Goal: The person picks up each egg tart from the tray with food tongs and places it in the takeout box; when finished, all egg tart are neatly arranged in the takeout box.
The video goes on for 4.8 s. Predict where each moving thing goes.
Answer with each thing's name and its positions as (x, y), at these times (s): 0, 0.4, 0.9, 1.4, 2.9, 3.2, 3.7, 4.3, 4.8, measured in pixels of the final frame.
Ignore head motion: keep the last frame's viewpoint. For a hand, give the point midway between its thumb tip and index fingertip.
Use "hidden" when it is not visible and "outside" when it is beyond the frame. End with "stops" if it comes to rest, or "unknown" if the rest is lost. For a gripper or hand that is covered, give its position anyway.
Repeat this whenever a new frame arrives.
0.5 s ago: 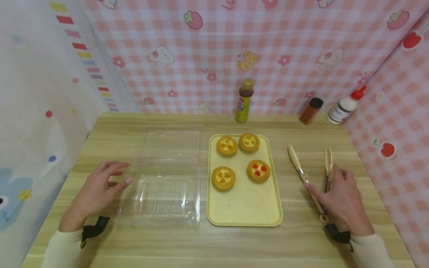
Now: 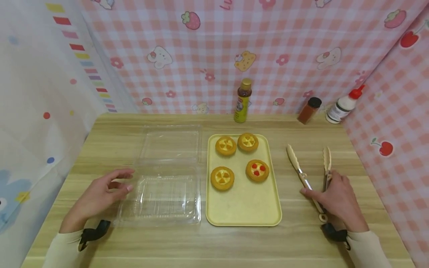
food tongs with cream tips: (315, 180) (317, 180) (322, 175) (312, 173) (291, 182) (289, 181) (283, 176) (255, 173) (227, 175)
egg tart with red topping: (257, 170) (257, 170) (257, 170) (257, 170) (257, 170) (257, 169) (249, 165) (220, 167) (193, 173)
right hand: (310, 178) (311, 185) (314, 179) (308, 179) (287, 181) (286, 181) (281, 177) (255, 174) (229, 175)

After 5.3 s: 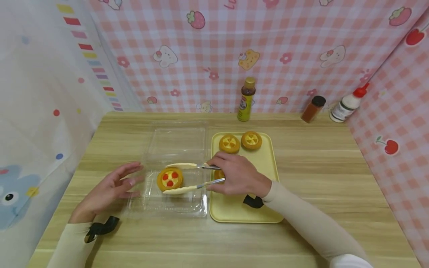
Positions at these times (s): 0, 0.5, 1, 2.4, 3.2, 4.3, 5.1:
food tongs with cream tips: (201, 176) (183, 183) (178, 189) (213, 165) (250, 166) (255, 178) (250, 170)
egg tart with red topping: (170, 179) (154, 191) (151, 198) stops
yellow egg tart: (219, 176) (219, 176) (219, 176) (219, 176) (219, 176) (226, 174) (219, 165)
right hand: (207, 176) (189, 183) (184, 187) (218, 165) (253, 167) (258, 178) (254, 171)

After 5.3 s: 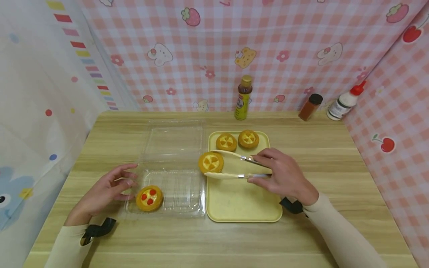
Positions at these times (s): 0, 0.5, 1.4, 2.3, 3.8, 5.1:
food tongs with cream tips: (243, 167) (227, 167) (194, 172) (194, 173) (247, 149) (272, 151)
yellow egg tart: (211, 163) (195, 165) (165, 174) stops
right hand: (247, 169) (232, 168) (200, 172) (198, 173) (250, 152) (275, 152)

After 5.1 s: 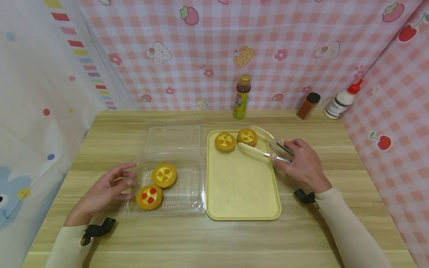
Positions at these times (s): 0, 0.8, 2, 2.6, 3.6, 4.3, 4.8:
food tongs with cream tips: (271, 149) (272, 148) (241, 157) (221, 172) (202, 187) (211, 174) (224, 162)
yellow egg tart: (247, 138) (247, 136) (210, 148) (189, 170) (176, 195) stops
right hand: (274, 150) (274, 151) (244, 160) (225, 174) (209, 185) (218, 174) (230, 163)

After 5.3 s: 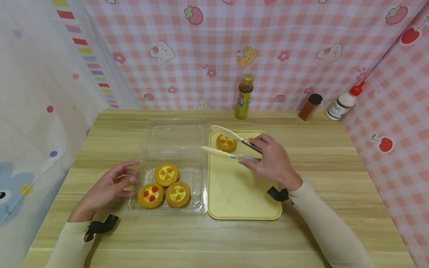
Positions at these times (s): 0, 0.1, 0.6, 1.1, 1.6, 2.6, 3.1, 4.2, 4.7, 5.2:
food tongs with cream tips: (239, 149) (241, 148) (248, 148) (250, 150) (249, 150) (228, 161) (218, 166) (219, 166) (231, 161) (254, 155)
yellow egg tart: (227, 141) (227, 141) (227, 141) (227, 141) (225, 141) (199, 156) (191, 165) (191, 173) stops
right hand: (242, 152) (244, 151) (251, 151) (253, 152) (253, 153) (232, 165) (223, 169) (225, 169) (236, 165) (258, 160)

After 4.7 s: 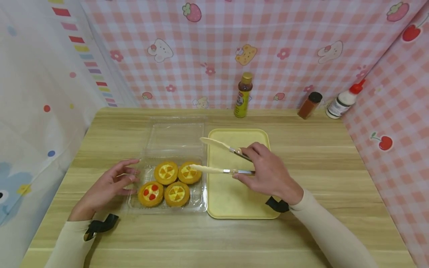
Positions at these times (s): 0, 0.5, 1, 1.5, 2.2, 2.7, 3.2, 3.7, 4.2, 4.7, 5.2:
food tongs with cream tips: (230, 161) (253, 154) (279, 155) (302, 158) (305, 163) (308, 167) stops
left hand: (140, 166) (140, 167) (141, 167) (140, 166) (140, 166) (139, 165) (136, 155) (140, 147) (143, 149) (141, 151) (139, 151)
right hand: (235, 164) (258, 159) (280, 160) (300, 165) (303, 170) (299, 155) (261, 146) (224, 136) (204, 142) (202, 145) (204, 140)

